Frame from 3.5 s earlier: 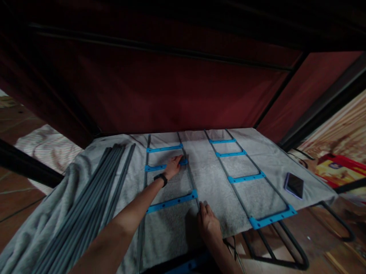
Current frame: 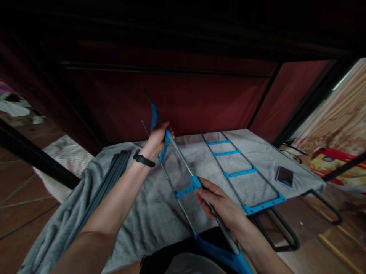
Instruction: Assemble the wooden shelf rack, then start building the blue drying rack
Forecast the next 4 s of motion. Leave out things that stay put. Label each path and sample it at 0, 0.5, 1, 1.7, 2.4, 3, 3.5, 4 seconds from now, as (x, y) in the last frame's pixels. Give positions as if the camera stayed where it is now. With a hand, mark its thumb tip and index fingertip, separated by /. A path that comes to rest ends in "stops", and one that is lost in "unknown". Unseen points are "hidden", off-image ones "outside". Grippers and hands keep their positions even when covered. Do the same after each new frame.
ladder-like rack frame with blue crossbars: (174, 169) (176, 177) (168, 179) (175, 177) (182, 161) (171, 177) stops
left hand: (169, 120)/(167, 127) (155, 131)/(166, 142) (136, 137)/(151, 145) (141, 127)/(158, 140) (153, 160)/(158, 162) (155, 175)/(153, 181) (154, 179)/(154, 179) (153, 182)/(152, 180)
right hand: (197, 189)/(192, 188) (185, 200)/(181, 202) (173, 215)/(171, 216) (180, 210)/(183, 222) (211, 155)/(204, 160) (188, 177)/(189, 175) (195, 186)/(193, 180) (200, 195)/(197, 187)

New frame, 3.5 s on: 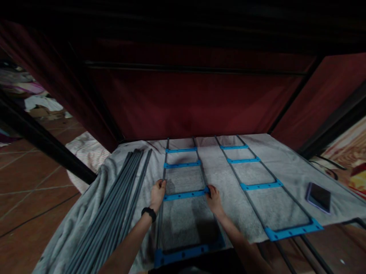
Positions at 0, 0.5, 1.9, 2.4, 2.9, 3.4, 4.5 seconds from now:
left hand: (165, 182)/(165, 182) (164, 185)/(163, 183) (213, 186)/(214, 181) (177, 193)/(178, 190) (212, 226)/(213, 202) (166, 223)/(165, 213) (160, 229)/(158, 217)
right hand: (208, 195)/(206, 187) (213, 205)/(210, 196) (238, 227)/(236, 212) (237, 228)/(237, 213) (235, 239)/(229, 227) (245, 249)/(241, 232) (217, 230)/(215, 221)

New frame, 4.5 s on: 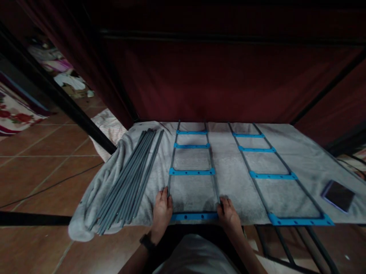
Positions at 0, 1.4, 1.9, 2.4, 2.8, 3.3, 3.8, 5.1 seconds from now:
left hand: (168, 197)/(167, 188) (173, 195)/(172, 183) (173, 194)/(173, 184) (168, 176)/(168, 170) (172, 167)/(173, 166) (174, 166)/(176, 160) (175, 166)/(178, 162) (165, 202)/(165, 192)
right hand: (219, 206)/(218, 199) (203, 150)/(206, 145) (207, 166)/(210, 159) (208, 167)/(206, 159) (188, 154)/(185, 148) unknown

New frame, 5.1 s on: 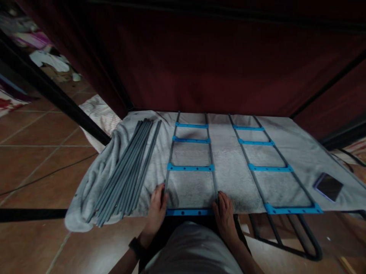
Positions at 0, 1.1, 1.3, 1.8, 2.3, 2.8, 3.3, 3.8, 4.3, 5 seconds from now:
gray metal rod: hidden hidden (138, 164) (145, 149) (238, 165) (274, 113) (263, 100) (244, 68) (241, 64) (225, 71)
left hand: (165, 194)/(164, 184) (140, 184)/(142, 176) (138, 183)/(139, 178) (141, 172)/(138, 169) (183, 181)/(185, 176) (160, 177)/(164, 172) (160, 177)/(163, 172) (160, 176)/(163, 171) (177, 170)/(178, 163) (177, 170)/(179, 165)
right hand: (215, 207)/(216, 195) (215, 204)/(217, 192) (215, 202)/(218, 191) (219, 195)/(218, 186) (214, 171)/(211, 172) (227, 128)/(228, 130) (223, 125)/(224, 127) (215, 119)/(214, 119) (212, 114)/(213, 120) (208, 113)/(210, 120)

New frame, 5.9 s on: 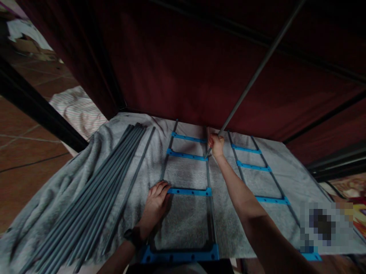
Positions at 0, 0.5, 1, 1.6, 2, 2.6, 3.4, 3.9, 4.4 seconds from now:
gray metal rod: (248, 88) (245, 99) (247, 97) stops
gray metal rod: (134, 180) (134, 180) (134, 180) (134, 180) (134, 180) (130, 179) (193, 178) (224, 208) (245, 193)
left hand: (168, 194)/(172, 187) (167, 194)/(172, 188) (166, 193)/(170, 187) (163, 191)/(166, 183) (136, 188)/(138, 180) (128, 191)/(130, 176) (172, 216)/(169, 212) (201, 219)/(204, 212) (190, 208)/(192, 201)
right hand: (212, 133)/(214, 142) (209, 144)/(210, 145) (233, 199)/(231, 191) (248, 211)/(251, 204) (247, 211)/(251, 205) (248, 211)/(251, 204) (247, 210)/(248, 202) (224, 214)/(217, 207) (225, 199)/(220, 196)

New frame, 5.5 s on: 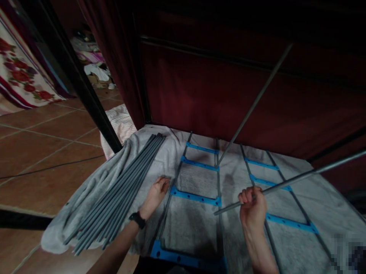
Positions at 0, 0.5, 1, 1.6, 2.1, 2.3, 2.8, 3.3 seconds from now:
gray metal rod: (283, 184) (286, 150) (266, 126) (253, 119) (247, 113) (245, 114) (241, 111) (250, 101)
left hand: (167, 184)/(170, 182) (177, 180)/(178, 173) stops
right hand: (252, 186)/(254, 196) (256, 150)/(258, 159) (236, 132)/(236, 141) (229, 130)/(231, 137) (223, 128)/(227, 136) (222, 129)/(226, 137) (219, 129)/(224, 137) (220, 131)/(222, 137)

